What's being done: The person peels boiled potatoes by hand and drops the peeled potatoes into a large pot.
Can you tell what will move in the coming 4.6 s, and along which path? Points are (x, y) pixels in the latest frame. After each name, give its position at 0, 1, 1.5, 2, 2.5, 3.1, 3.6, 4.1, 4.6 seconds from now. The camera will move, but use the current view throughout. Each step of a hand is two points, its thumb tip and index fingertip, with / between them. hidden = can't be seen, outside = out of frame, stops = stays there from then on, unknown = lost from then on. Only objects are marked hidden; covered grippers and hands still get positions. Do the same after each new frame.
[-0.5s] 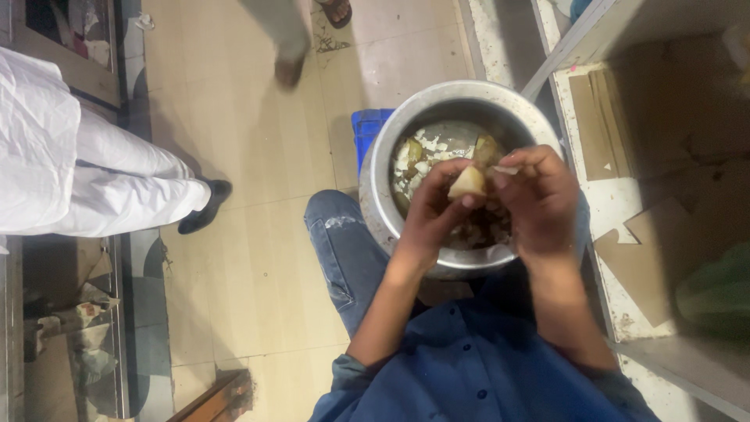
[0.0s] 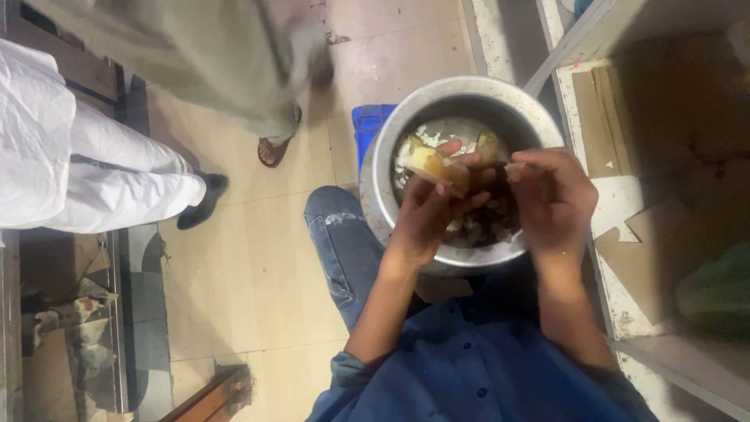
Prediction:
partly peeled boiled potato: (441, 170) (464, 185) (458, 183) (458, 186) (452, 178) (448, 185) (428, 179) (418, 174) (432, 180)
left hand: (444, 180)/(455, 147) (474, 209)/(484, 185) (465, 209)/(479, 182) (465, 204)/(482, 189) (441, 176)/(456, 150) (429, 171)/(457, 159) (408, 162)/(431, 147) (397, 159)/(419, 147) (417, 165)/(445, 144)
right hand: (513, 170)/(516, 157) (491, 184)/(492, 179) (478, 202)/(471, 171) (488, 183)/(479, 173) (479, 185)/(479, 170) (468, 195)/(463, 189) (464, 236)/(455, 226) (533, 195)/(528, 184) (452, 190)/(455, 175)

